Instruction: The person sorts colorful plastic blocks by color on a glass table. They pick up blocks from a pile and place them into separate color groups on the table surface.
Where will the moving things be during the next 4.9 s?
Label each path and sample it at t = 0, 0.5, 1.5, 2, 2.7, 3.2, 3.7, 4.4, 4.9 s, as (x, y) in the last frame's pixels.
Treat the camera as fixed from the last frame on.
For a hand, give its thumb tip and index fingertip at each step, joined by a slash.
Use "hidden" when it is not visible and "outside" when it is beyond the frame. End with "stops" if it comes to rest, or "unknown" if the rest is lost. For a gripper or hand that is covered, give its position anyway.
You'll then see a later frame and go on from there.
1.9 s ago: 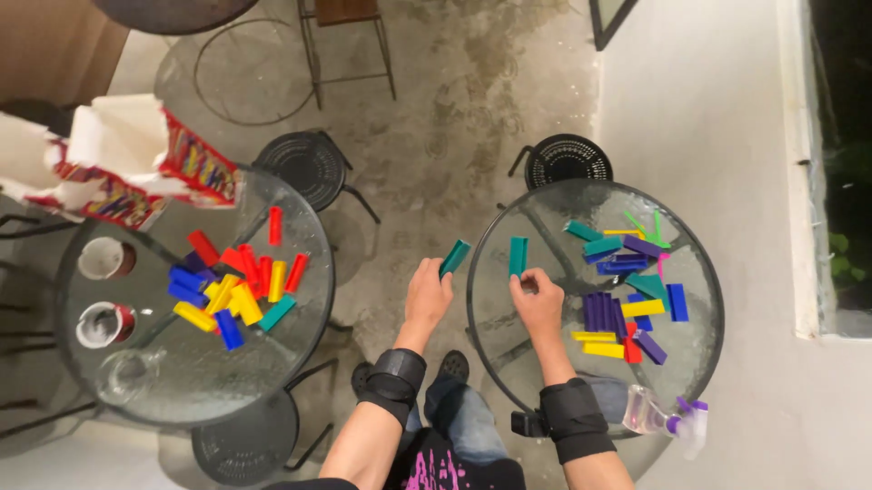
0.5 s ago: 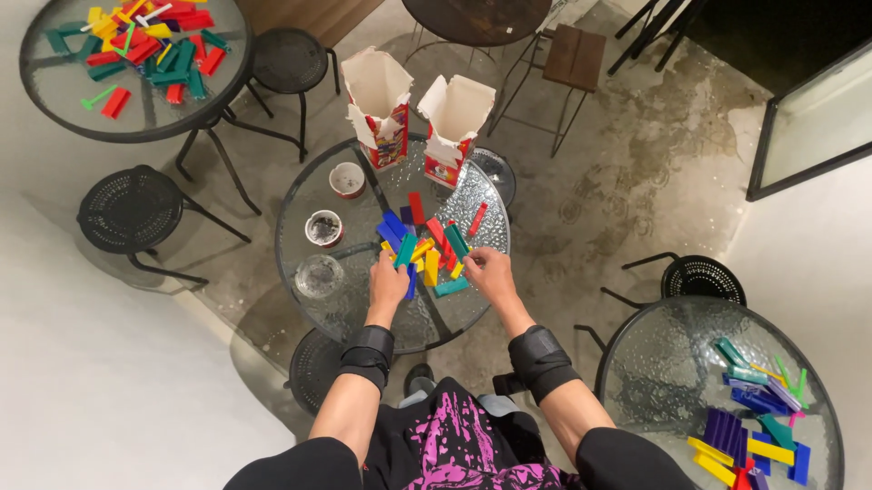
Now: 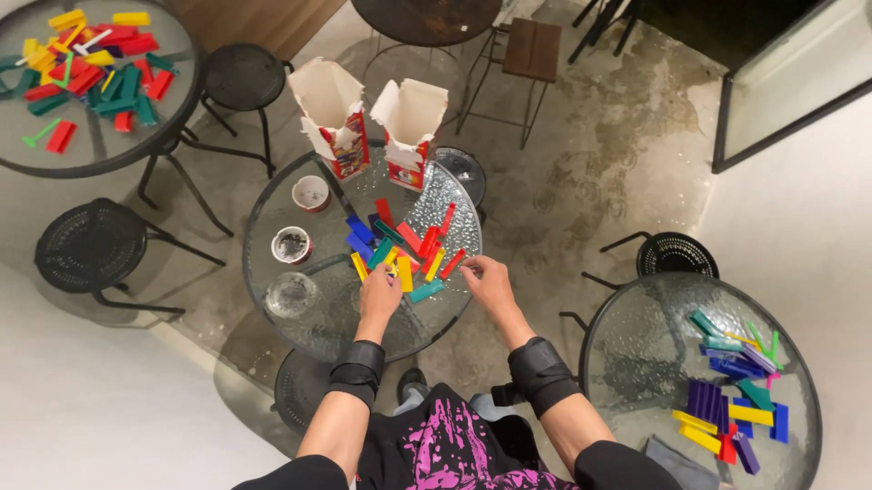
purple plastic block: (694, 397) (694, 397) (694, 397) (694, 397) (610, 340) (480, 305) (362, 300) (332, 298) (343, 304)
purple plastic block: (704, 400) (704, 400) (704, 400) (704, 400) (628, 345) (517, 316) (434, 302) (409, 275) (409, 275)
left hand: (397, 277)/(388, 265) (496, 292)/(490, 290) (654, 386)/(655, 373) (653, 383)/(653, 372) (620, 348)/(606, 336) (487, 316)/(471, 303) (367, 308)/(359, 311) (358, 309)/(337, 303) (464, 296)/(454, 302)
right hand: (462, 267)/(466, 262) (556, 310)/(558, 308) (696, 417)/(704, 417) (689, 414)/(704, 418) (630, 361)/(633, 362) (521, 318)/(530, 311) (434, 294)/(439, 280) (434, 283)/(444, 260) (530, 307)/(531, 319)

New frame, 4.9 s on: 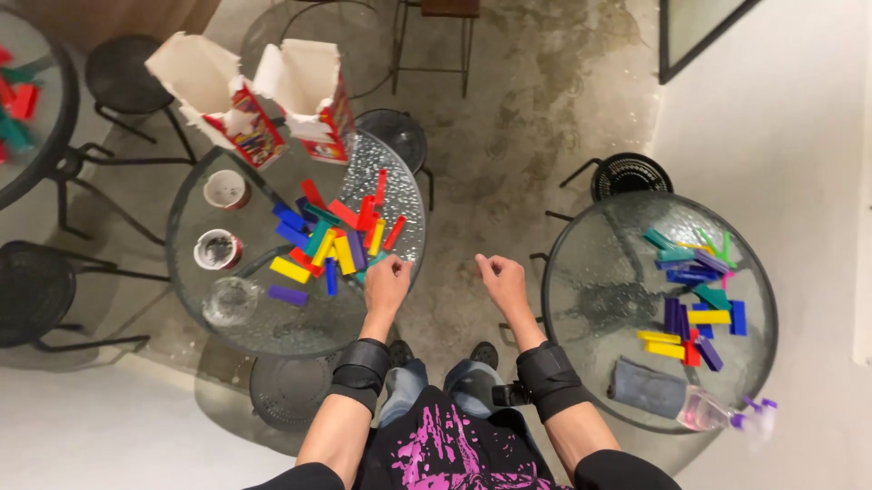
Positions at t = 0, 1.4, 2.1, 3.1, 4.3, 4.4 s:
teal plastic block: (676, 255) (676, 255) (659, 256) (402, 246) (270, 247) (270, 247)
blue plastic block: (685, 276) (685, 276) (689, 281) (456, 244) (356, 201) (356, 201)
left hand: (409, 262)/(402, 270) (669, 266)/(666, 247) (648, 263)/(645, 253) (402, 258)/(393, 250) (355, 258)/(354, 263) (383, 255)/(380, 264)
right hand: (480, 258)/(484, 270) (661, 281)/(686, 271) (676, 289)/(681, 290) (460, 261)/(465, 253) (419, 249)/(421, 247) (443, 251)/(443, 254)

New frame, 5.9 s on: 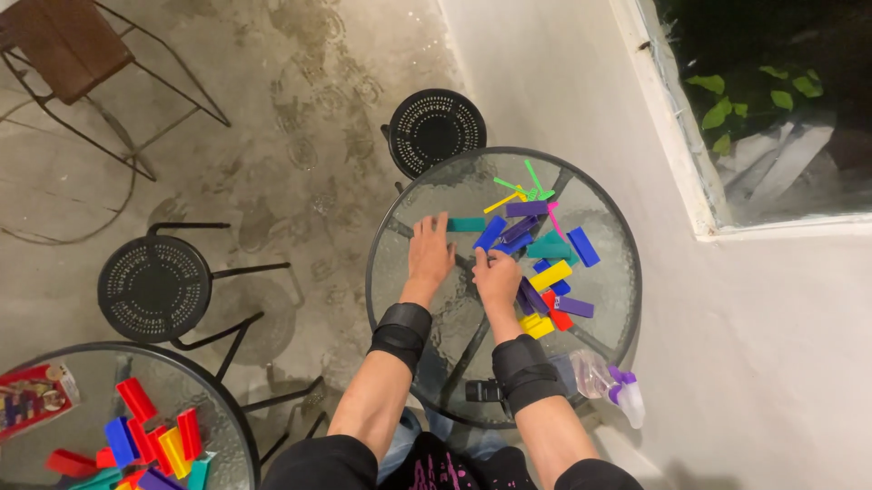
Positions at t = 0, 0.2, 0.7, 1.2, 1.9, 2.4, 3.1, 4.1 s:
teal plastic block: (465, 225) (467, 227) (435, 249) (327, 324) outside outside outside outside
blue plastic block: (489, 233) (491, 233) (478, 242) (373, 304) (187, 435) (130, 460) (67, 454) (67, 454)
left hand: (452, 245)/(444, 215) (455, 246)/(451, 217) (431, 264)/(423, 262) (331, 344)/(326, 343) outside outside outside (421, 301)/(414, 294)
right hand: (476, 249)/(486, 252) (477, 247)/(485, 255) (475, 259)/(481, 263) (384, 318)/(386, 317) (191, 460)/(201, 449) outside/(136, 474) (212, 432)/(216, 422) (499, 286)/(506, 280)

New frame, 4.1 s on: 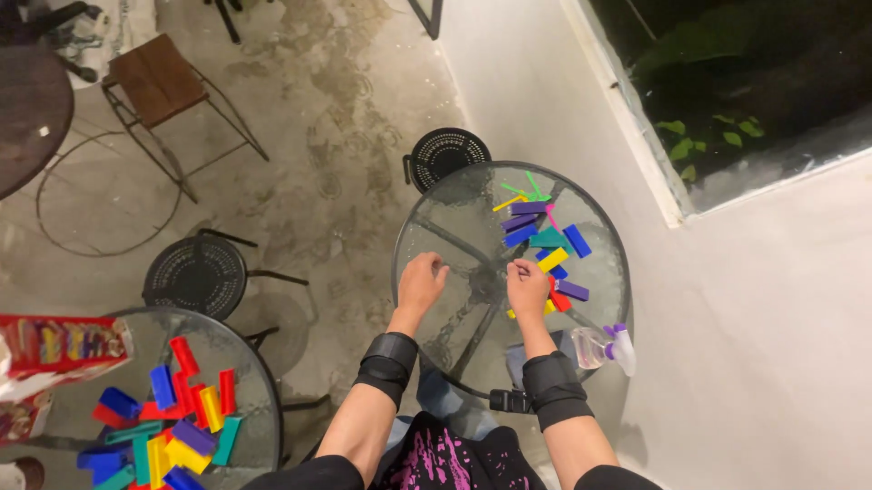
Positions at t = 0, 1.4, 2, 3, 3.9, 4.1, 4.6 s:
purple plastic block: (519, 222) (500, 224) (392, 262) (157, 469) (121, 464) stops
teal plastic block: (546, 240) (548, 229) (439, 255) (204, 405) (178, 406) stops
left hand: (445, 267)/(439, 263) (498, 242)/(485, 235) (396, 278)/(389, 280) (166, 483)/(170, 482) (183, 444)/(195, 454) (232, 416)/(233, 418) (384, 365)/(380, 367)
right hand: (510, 262)/(515, 260) (530, 240)/(536, 240) (434, 274)/(447, 267) (214, 421)/(224, 416) (233, 401)/(241, 397) (280, 380)/(293, 383) (441, 353)/(441, 355)

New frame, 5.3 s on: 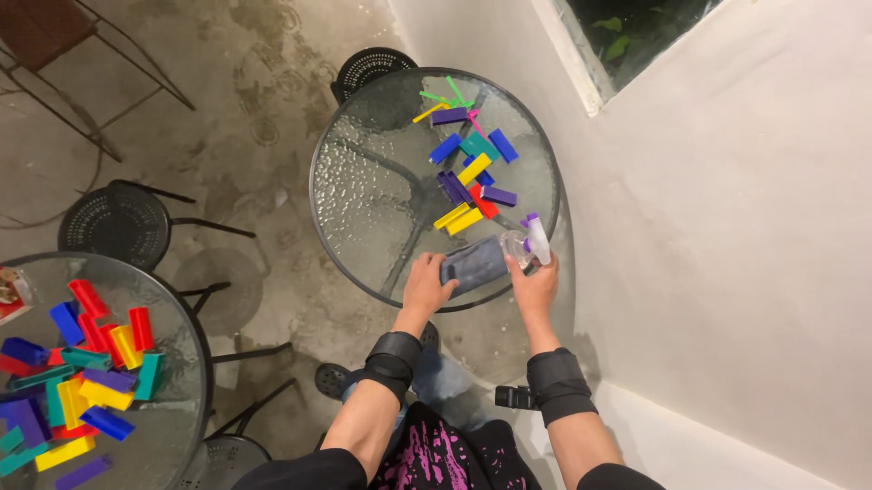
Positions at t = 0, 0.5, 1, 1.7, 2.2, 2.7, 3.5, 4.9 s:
clear spray bottle with purple nozzle: (525, 245) (541, 223) (543, 207) stops
yellow plastic block: (451, 215) (451, 215) (451, 215) (458, 223) (429, 221) (288, 266) (63, 416) (29, 411)
yellow plastic block: (463, 220) (463, 220) (463, 220) (469, 231) (453, 225) (333, 260) (97, 370) (65, 377)
left hand: (457, 283)/(445, 259) (461, 285)/(456, 251) (460, 258)/(446, 238) (454, 238)/(447, 228) (434, 237)/(419, 234) (291, 281)/(286, 281) (69, 429)/(72, 431) (342, 231)/(338, 230)
right hand: (509, 257)/(542, 248) (532, 227)/(545, 221) (535, 224)/(561, 196) (470, 234)/(468, 241) (453, 232)/(460, 234) (336, 263)/(341, 249) (113, 369)/(123, 361) (399, 217)/(406, 219)

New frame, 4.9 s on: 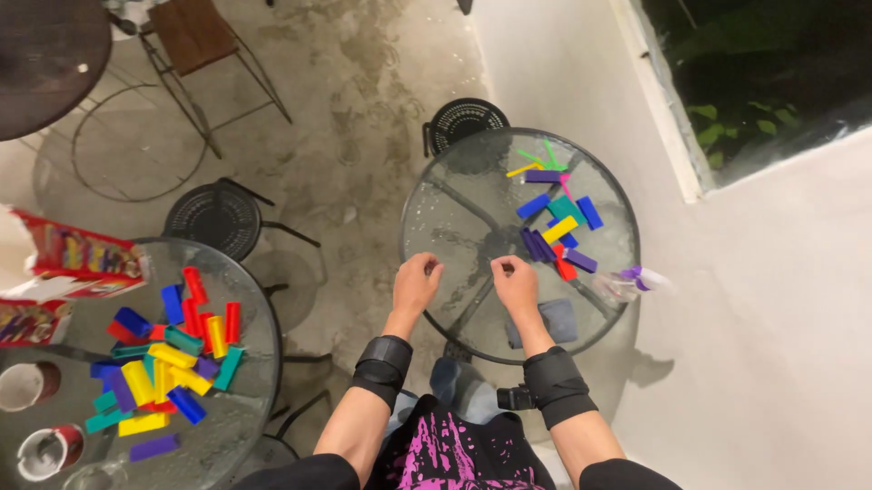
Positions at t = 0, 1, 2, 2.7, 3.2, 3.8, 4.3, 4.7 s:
purple plastic block: (531, 245) (522, 260) (300, 298) (178, 367) (160, 350) (135, 376) stops
purple plastic block: (544, 246) (541, 249) (359, 270) (203, 327) (180, 326) (163, 329) stops
left hand: (440, 267)/(435, 264) (504, 256)/(512, 246) (295, 315)/(283, 304) (165, 391)/(156, 385) (154, 387)/(134, 383) (259, 322)/(259, 327) (422, 267)/(417, 267) (495, 245)/(487, 232)
right hand: (492, 262)/(497, 265) (545, 260)/(549, 251) (368, 282)/(370, 272) (219, 335)/(220, 321) (195, 341)/(195, 319) (310, 290)/(322, 297) (477, 265)/(479, 263) (541, 258)/(552, 254)

